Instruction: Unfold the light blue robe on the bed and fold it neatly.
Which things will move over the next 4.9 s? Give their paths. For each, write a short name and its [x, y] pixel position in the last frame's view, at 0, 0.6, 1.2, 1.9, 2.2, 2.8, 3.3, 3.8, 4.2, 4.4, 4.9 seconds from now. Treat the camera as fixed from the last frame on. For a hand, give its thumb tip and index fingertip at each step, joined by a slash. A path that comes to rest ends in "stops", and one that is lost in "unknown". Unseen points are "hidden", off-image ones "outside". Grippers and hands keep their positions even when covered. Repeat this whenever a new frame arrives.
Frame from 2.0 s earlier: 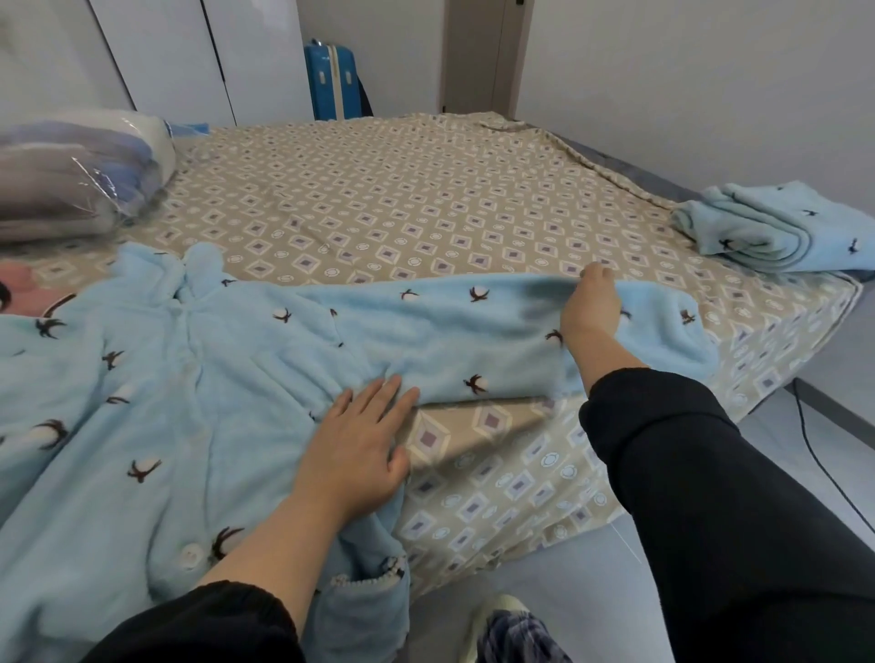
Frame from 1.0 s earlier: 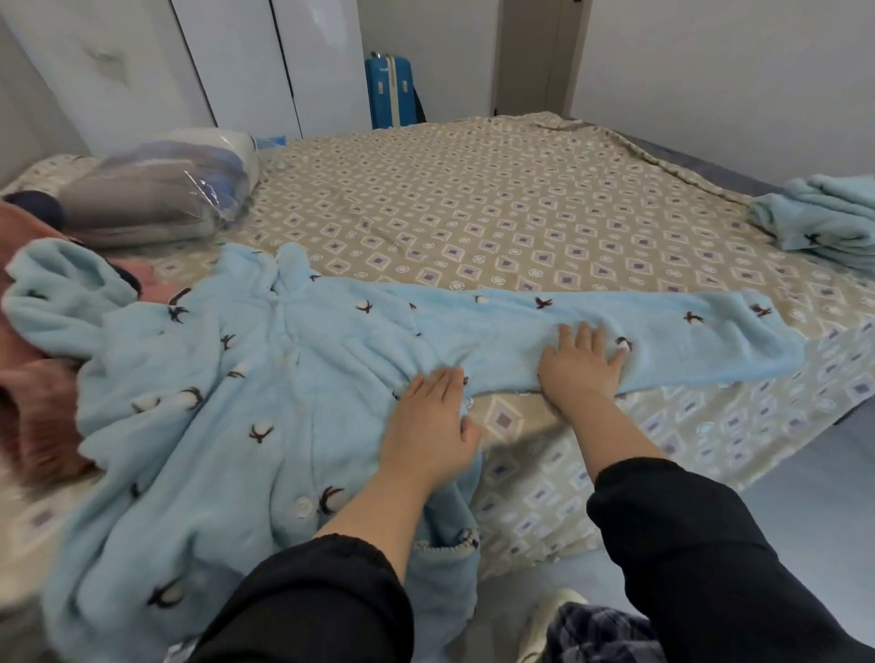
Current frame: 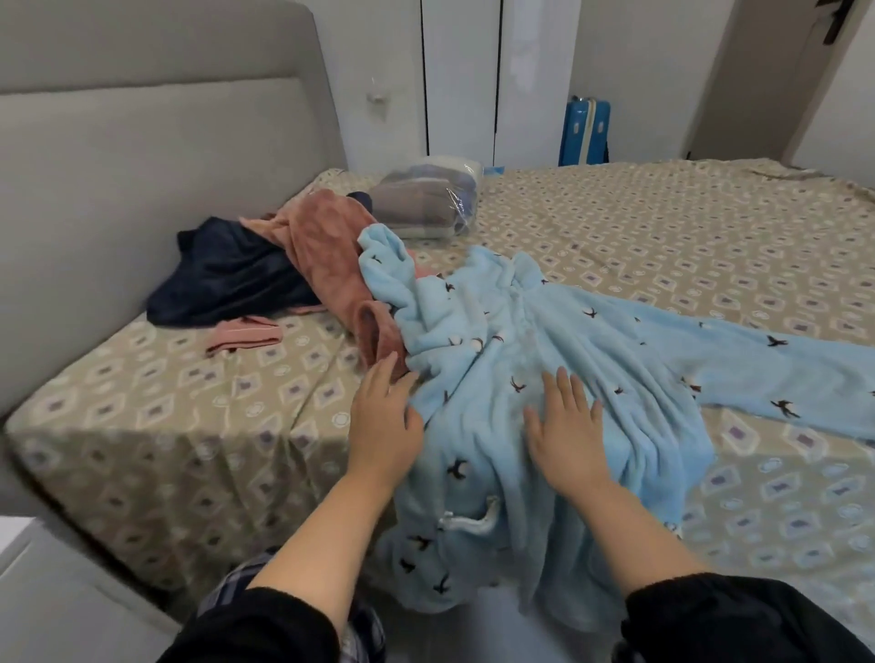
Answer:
light blue fleece robe: [540, 362] [538, 353] [526, 354] [531, 356] [524, 355] [498, 358] [488, 354] [480, 360] [478, 362] [468, 362] [440, 363]
salmon pink fleece pants: [325, 243] [321, 238] [240, 231] stops
left hand: [404, 406]/[411, 370] [393, 358]/[376, 320] [175, 327]/[168, 293] [376, 290]/[376, 276] [215, 305]/[227, 298] [177, 353]/[115, 324] [126, 406]/[89, 453] [96, 390]/[138, 404] [209, 386]/[207, 388] [141, 401]/[95, 388] [53, 431]/outside
right hand: [530, 404]/[551, 369] [424, 364]/[449, 322] [417, 365]/[441, 337] [418, 361]/[438, 326] [441, 357]/[457, 338] [357, 375]/[351, 332] [340, 390]/[344, 395] [326, 424]/[305, 379] [312, 425]/[303, 372] [300, 423]/[304, 366] [284, 411]/[284, 385]

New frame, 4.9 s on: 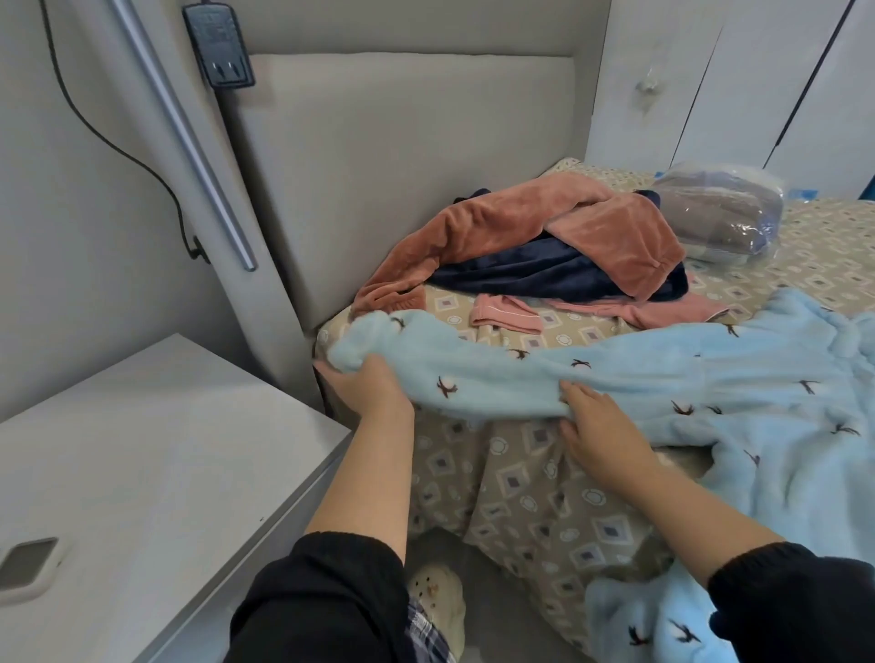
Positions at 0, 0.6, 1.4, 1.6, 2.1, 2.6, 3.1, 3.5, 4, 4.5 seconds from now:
light blue fleece robe: [834, 451] [810, 413] [755, 384] [794, 395] outside outside outside outside outside outside
left hand: [375, 359]/[327, 345] [391, 366]/[367, 335] [399, 342]/[365, 306] [507, 363]/[506, 334] [607, 406]/[605, 375] [671, 457]/[678, 449] [765, 544]/[738, 516] [743, 565]/[734, 543] [671, 579]/[636, 551] [748, 539]/[773, 480]
right hand: [561, 416]/[561, 387] [555, 347]/[550, 363] [516, 349]/[523, 321] [535, 351]/[537, 323] [674, 384]/[666, 371] [783, 506]/[773, 461] outside outside outside outside

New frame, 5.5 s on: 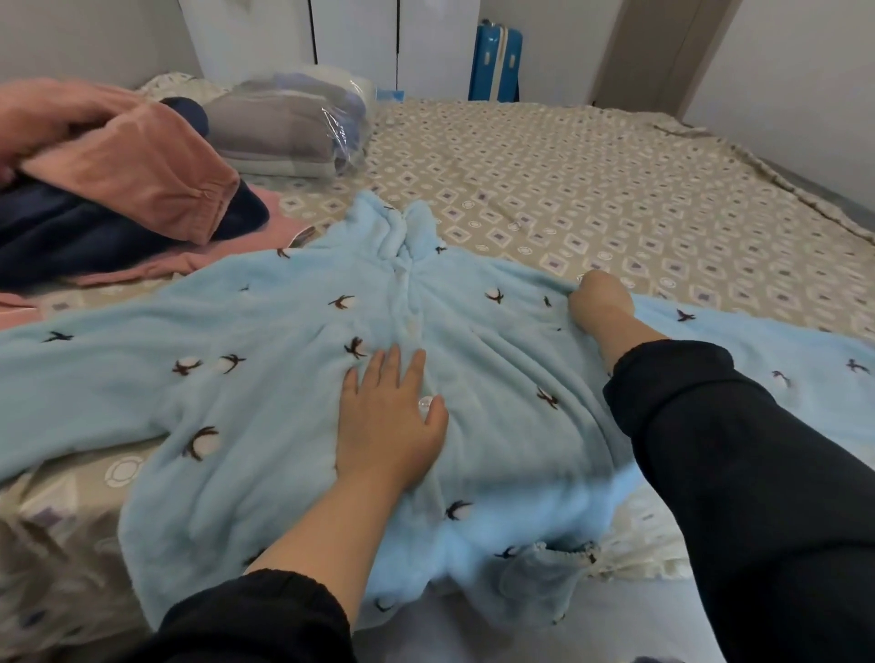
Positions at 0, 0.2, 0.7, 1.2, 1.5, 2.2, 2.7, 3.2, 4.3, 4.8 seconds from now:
light blue fleece robe: [417, 383] [420, 380] [420, 381] [426, 382] [429, 386] [425, 399] [423, 402] [408, 404] [388, 425] [390, 413]
left hand: [431, 394]/[416, 342] [433, 398]/[417, 345] [430, 396]/[414, 349] [425, 398]/[410, 358] [425, 391]/[409, 362] [419, 390]/[414, 376] [275, 474]/[311, 427] outside outside [244, 489]/[275, 427]
right hand: [587, 298]/[588, 296] [592, 292]/[600, 279] [599, 325]/[618, 311] [615, 386]/[650, 428] [647, 411]/[682, 436] [501, 402]/[509, 361] [471, 399]/[498, 359] [299, 428]/[313, 374] [338, 378]/[355, 356] [409, 394]/[391, 396]

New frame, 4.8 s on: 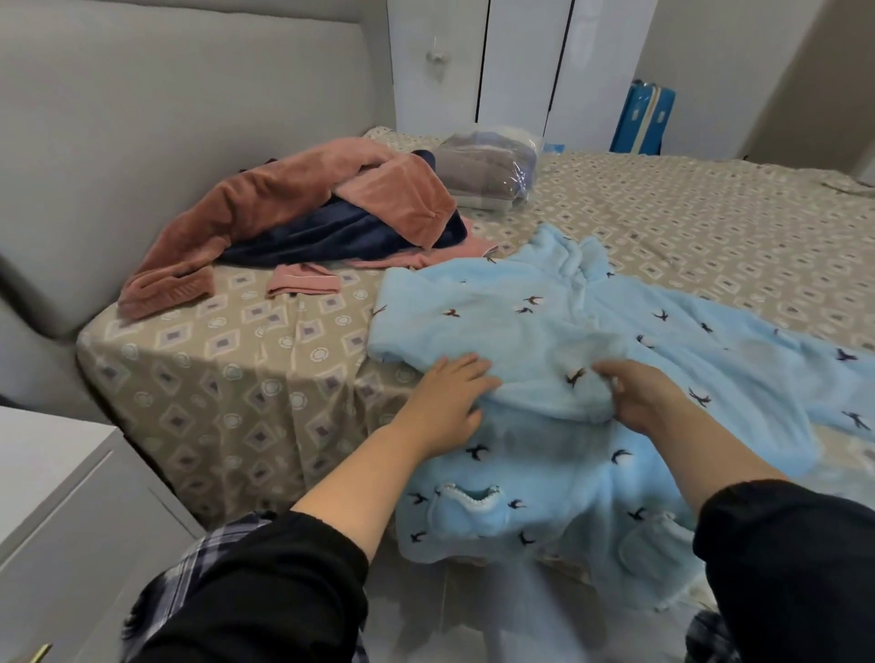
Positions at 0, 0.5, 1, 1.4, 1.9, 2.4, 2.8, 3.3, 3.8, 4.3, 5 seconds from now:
light blue fleece robe: [581, 372] [588, 384] [590, 387] [598, 388] [595, 383] [580, 381] [582, 381] [584, 380] [583, 375] [579, 374] [582, 384]
left hand: [478, 401]/[498, 367] [463, 380]/[471, 384] [500, 381]/[507, 377] [500, 378]/[526, 374] [444, 363]/[454, 361] [411, 330]/[420, 326] [449, 341]/[414, 318] [479, 355]/[469, 324] [471, 360]/[453, 320] [472, 361]/[453, 321] [469, 359]/[461, 324]
right hand: [594, 363]/[577, 363] [698, 443]/[698, 427] [714, 464]/[742, 429] [708, 434]/[714, 435] [633, 403]/[637, 371] [604, 365]/[608, 353] [612, 351]/[619, 365] [520, 390]/[514, 357] [524, 334]/[522, 313] [504, 295]/[504, 281] [554, 353]/[550, 330]

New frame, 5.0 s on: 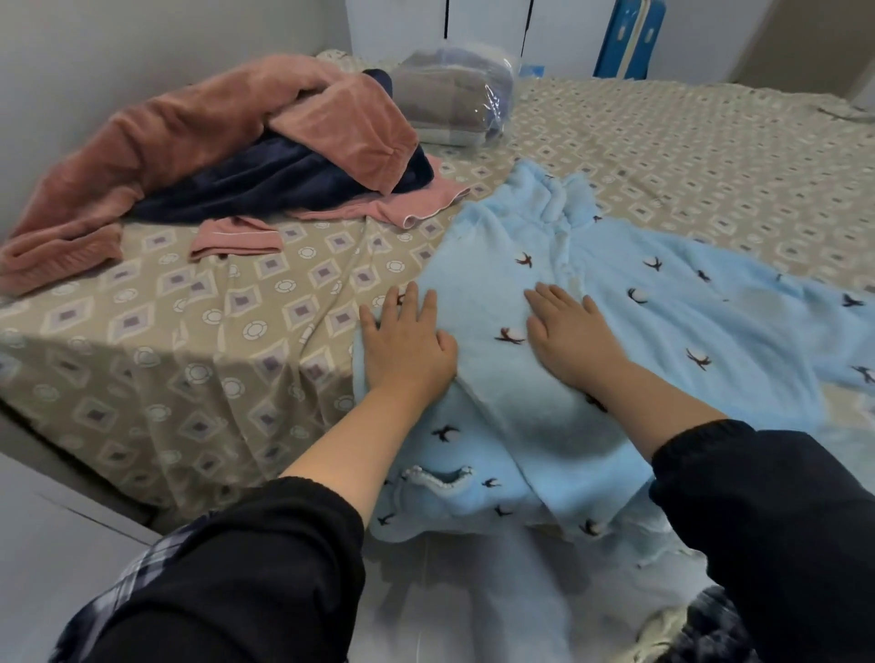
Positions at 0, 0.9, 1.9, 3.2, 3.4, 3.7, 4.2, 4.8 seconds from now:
light blue fleece robe: [567, 349] [569, 347] [585, 334] [568, 338] [595, 345] [591, 345] [573, 347] [579, 354]
left hand: [436, 327]/[426, 285] [743, 395]/[714, 341] [828, 392]/[810, 349] [770, 415]/[795, 369] [670, 376]/[680, 335] [502, 314]/[521, 309] [521, 341]/[526, 314] [476, 342]/[474, 349]
right hand: [534, 314]/[530, 286] [796, 393]/[801, 354] outside outside [859, 287]/[850, 275] [669, 377]/[643, 340] [729, 382]/[725, 355] [739, 396]/[731, 383]

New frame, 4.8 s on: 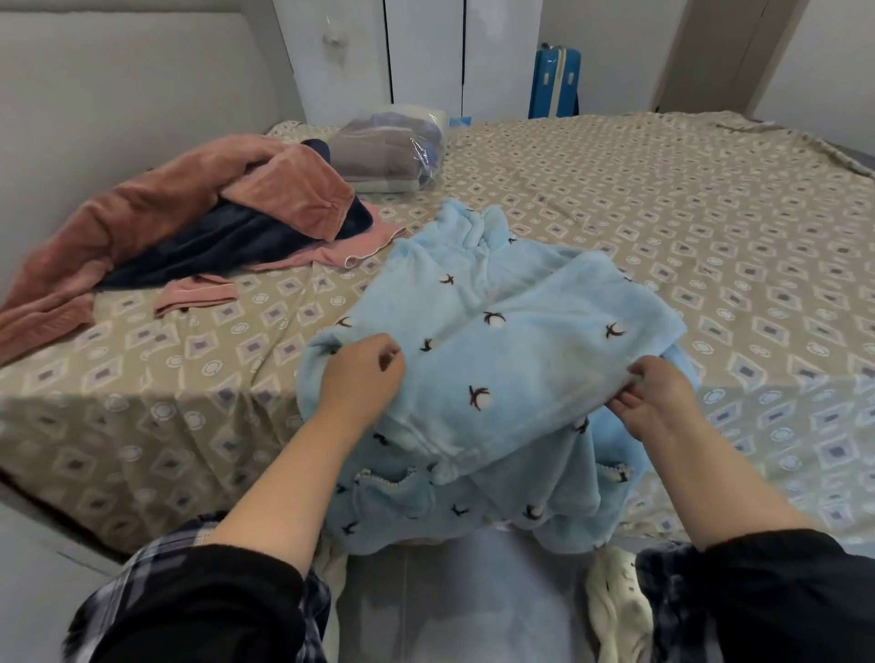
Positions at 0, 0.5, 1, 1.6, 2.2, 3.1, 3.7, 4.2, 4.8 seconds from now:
left hand: [396, 353]/[397, 360] [425, 366]/[435, 329] [470, 337]/[462, 303] [471, 342]/[471, 315] [479, 317]/[482, 282] [492, 340]/[480, 308] [493, 340]/[482, 310] [494, 343]/[484, 310] [493, 346]/[482, 318]
right hand: [621, 371]/[617, 361] [597, 367]/[580, 355] [681, 352]/[661, 350] [666, 311]/[666, 317] [666, 331]/[690, 301] [537, 326]/[541, 301] [537, 286]/[549, 268] [531, 319]/[538, 288] [557, 353]/[565, 326]

